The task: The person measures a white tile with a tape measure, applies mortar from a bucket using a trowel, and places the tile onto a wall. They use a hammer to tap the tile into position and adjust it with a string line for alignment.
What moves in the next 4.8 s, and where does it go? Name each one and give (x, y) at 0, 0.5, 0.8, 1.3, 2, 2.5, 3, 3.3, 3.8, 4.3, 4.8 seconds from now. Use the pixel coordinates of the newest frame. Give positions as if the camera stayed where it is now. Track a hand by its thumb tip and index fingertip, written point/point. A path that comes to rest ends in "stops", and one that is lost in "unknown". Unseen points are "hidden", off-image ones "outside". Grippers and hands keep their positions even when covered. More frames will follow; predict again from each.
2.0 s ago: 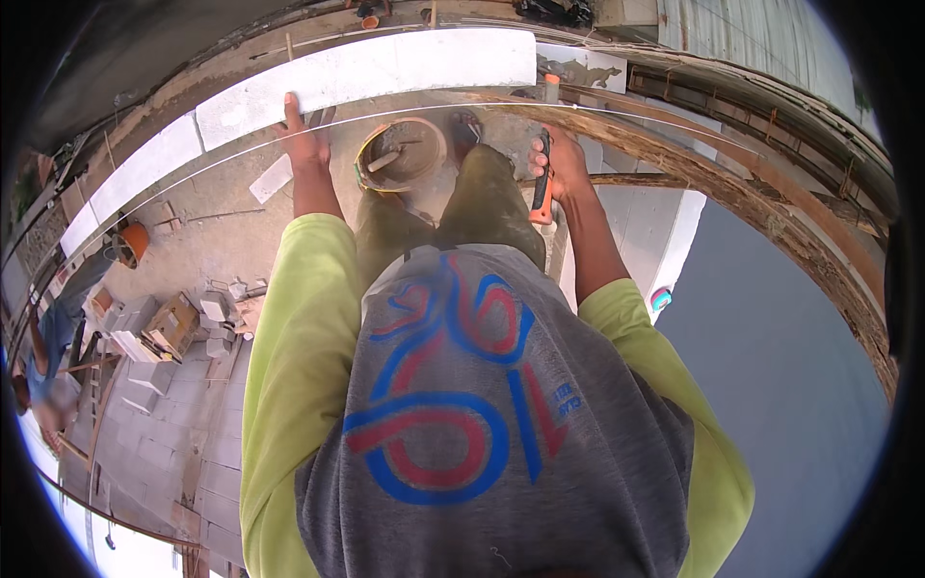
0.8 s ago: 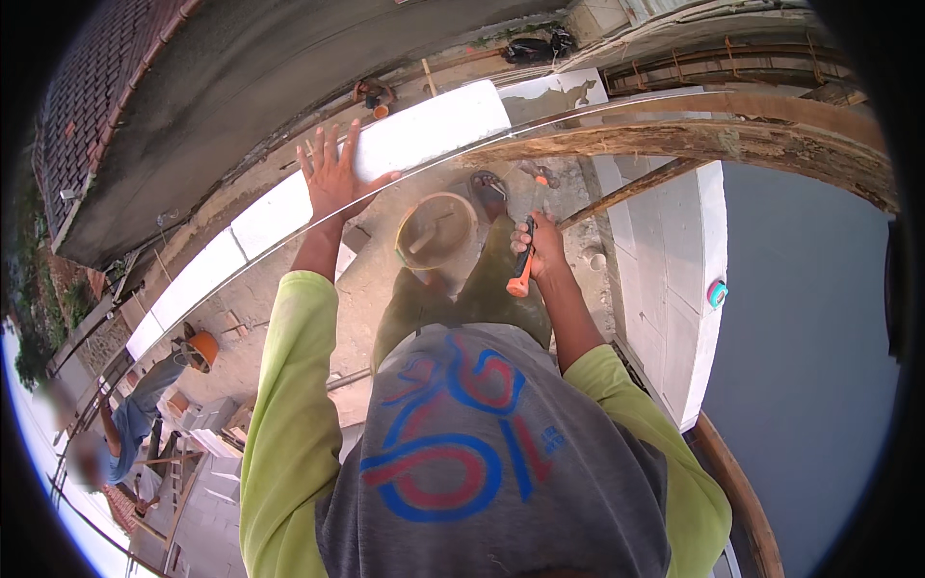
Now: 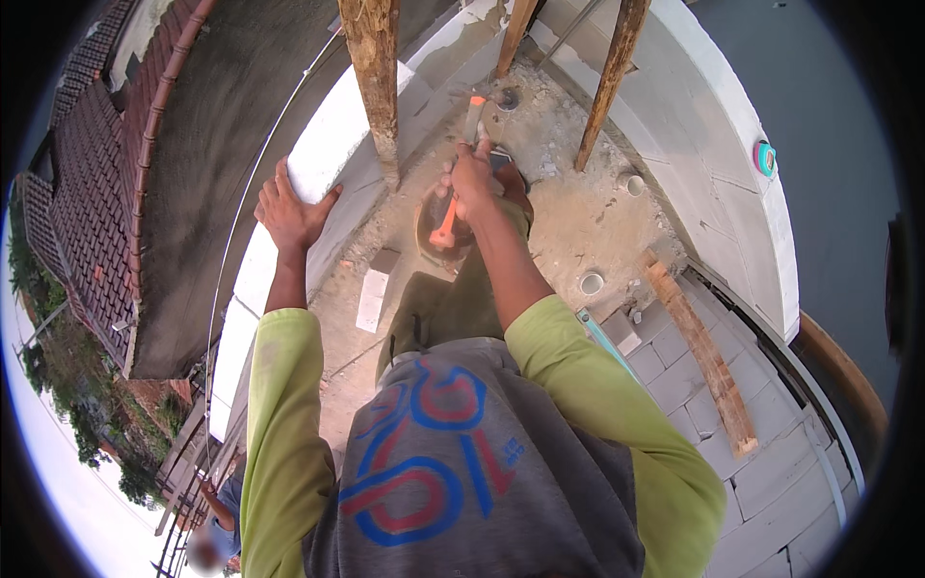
orange-handled hammer: (462, 166) (490, 120) (498, 120) (677, 239) (771, 236) (785, 241) (785, 241) (785, 241) hidden hidden hidden
teal and pink tape measure: (765, 159) (765, 159) (765, 159) (765, 159) (765, 159) (759, 151) (544, 283) (451, 324) (329, 203) (370, 93) (303, 241)
left hand: (335, 191)/(283, 159) (338, 194)/(287, 159) (337, 199)/(287, 166) (325, 201)/(286, 163) (424, 324)/(396, 313) (558, 267)/(528, 244) (549, 266)/(543, 240) (471, 325)/(461, 303) (359, 197)/(337, 189) (409, 99)/(380, 85) (316, 235)/(318, 234)
right hand: (459, 142)/(472, 128) (461, 89)/(465, 70) (466, 89)/(470, 72) (673, 250)/(674, 256) (769, 248)/(778, 241) (741, 145)/(754, 132) (543, 305)/(531, 250) (567, 272)/(561, 242) (435, 59)/(440, 64) (400, 91)/(410, 90) (471, 36)/(469, 45)

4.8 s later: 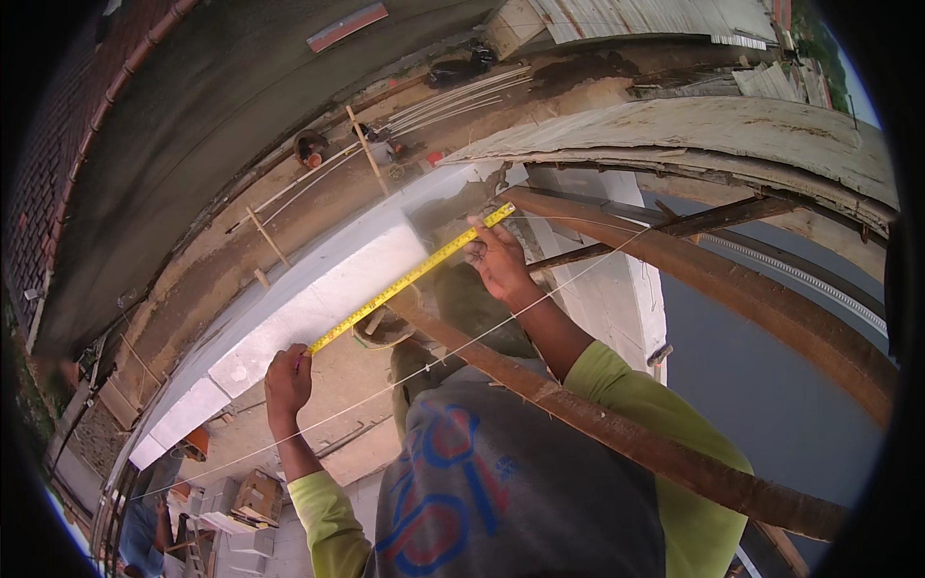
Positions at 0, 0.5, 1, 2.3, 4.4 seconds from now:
teal and pink tape measure: (298, 360) (301, 340) (310, 362) (297, 342) (311, 332)
left hand: (307, 354)/(305, 350) (311, 330)/(307, 333) (320, 356)/(315, 357) (305, 336)/(300, 336) (322, 328)/(319, 323)
right hand: (477, 221)/(469, 223) (482, 197)/(466, 203) (487, 222)/(476, 229) (485, 209)/(476, 214) (507, 185)/(499, 193)

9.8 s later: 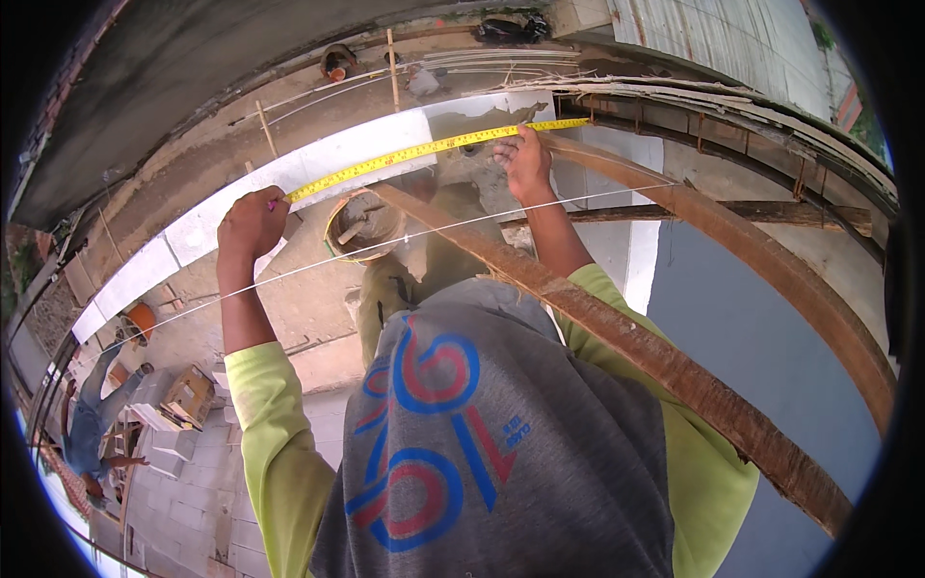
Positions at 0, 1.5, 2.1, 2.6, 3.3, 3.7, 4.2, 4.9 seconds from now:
teal and pink tape measure: (275, 205) (290, 204) (273, 318) (365, 403) (327, 410) (251, 414) (228, 421) (167, 425)
left hand: (284, 202)/(280, 202) (302, 200)/(297, 202) (276, 312)/(279, 306) (356, 398)/(361, 392) (315, 406)/(318, 400) (245, 412)/(247, 408) (224, 419)/(225, 415) (169, 422)/(172, 417)
right hand: (522, 126)/(508, 128) (512, 130)/(497, 132) (519, 207)/(517, 207) (363, 246)/(367, 242) (239, 292)/(242, 286) (152, 363)/(152, 355) (155, 403)/(152, 395) (153, 427)/(138, 421)

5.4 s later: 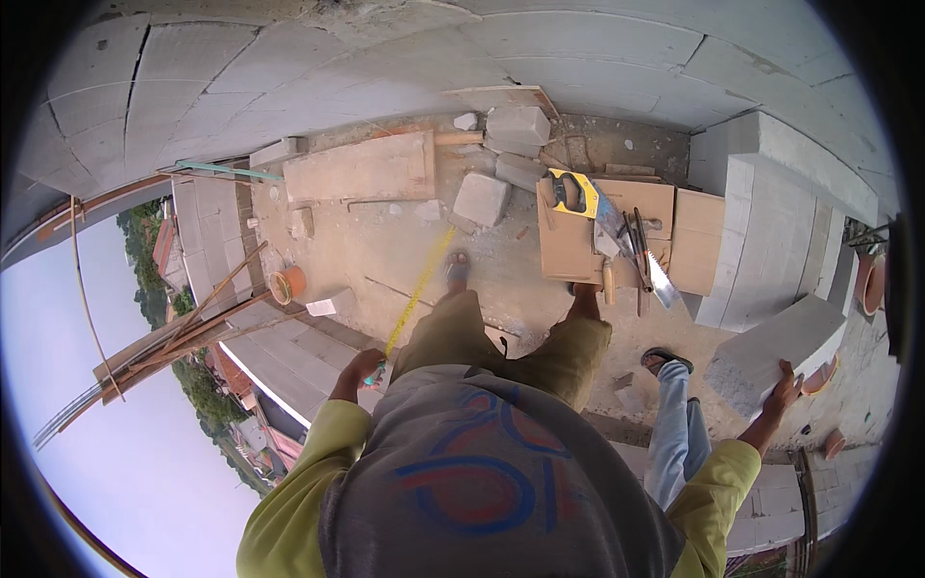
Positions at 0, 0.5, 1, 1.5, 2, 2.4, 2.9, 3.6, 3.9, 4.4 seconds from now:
teal and pink tape measure: (376, 371) (353, 275) (275, 309) (254, 293) (257, 268) (264, 209) (301, 212) (339, 268) (352, 269) (358, 269)
short white block: (330, 303) (330, 303) (330, 303) (330, 303) (330, 303) (330, 303) (330, 303) (328, 278) (329, 271) (329, 270)
long white block: (776, 354) (560, 383) (396, 288) (406, 281) (437, 274) (442, 250) (440, 241) stops
left hand: (385, 355)/(386, 362) (367, 265)/(369, 267) (282, 297)/(284, 302) (258, 287)/(260, 289) (264, 264)/(265, 266) (269, 206)/(269, 209) (304, 213)/(303, 212) (340, 270)/(343, 265) (349, 267)/(354, 263) (355, 268)/(361, 264)
right hand: (785, 362)/(799, 369) (537, 482)/(588, 432) (395, 341)/(402, 302) (395, 315)/(413, 291) (413, 277)/(441, 291) (416, 239)/(437, 258) (336, 281)/(327, 273) (324, 273)/(319, 261) (322, 267)/(326, 257) (321, 267)/(327, 257)

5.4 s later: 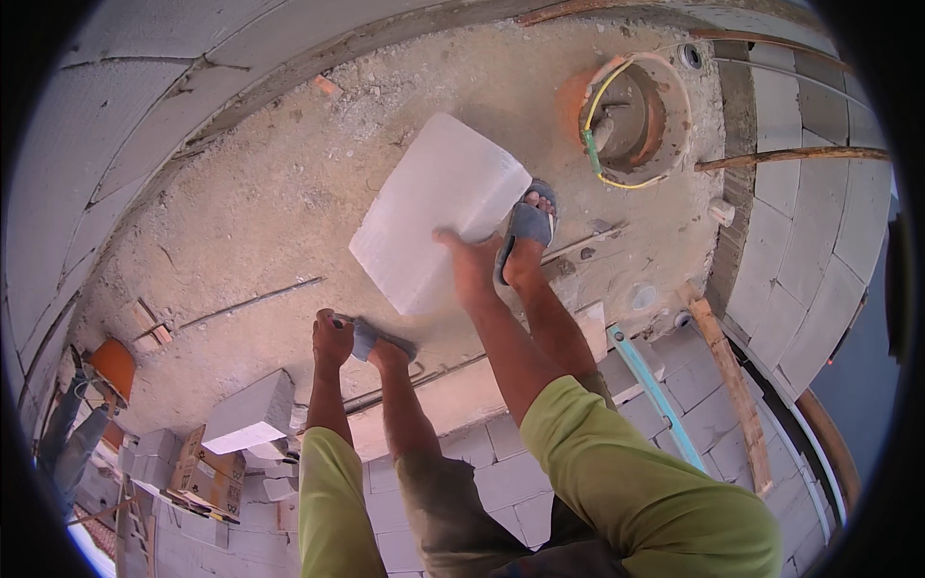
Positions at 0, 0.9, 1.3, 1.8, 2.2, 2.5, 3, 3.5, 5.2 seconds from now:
short white block: (438, 211) (704, 345) (757, 356) (866, 315) (794, 285) (598, 269) (427, 394) (525, 258) (610, 195)
wooden-handled trowel: hidden (632, 130) (632, 130) (632, 130) (632, 130) (632, 130) (571, 138) (621, 132) (675, 187)
right hand: (436, 232)/(476, 225) (711, 385)/(691, 375) (764, 392)/(738, 378) (869, 351)/(842, 333) (831, 328)/(848, 220) (731, 165)/(701, 155) (569, 125)/(558, 143) (626, 164)/(628, 157) (694, 203)/(681, 215)

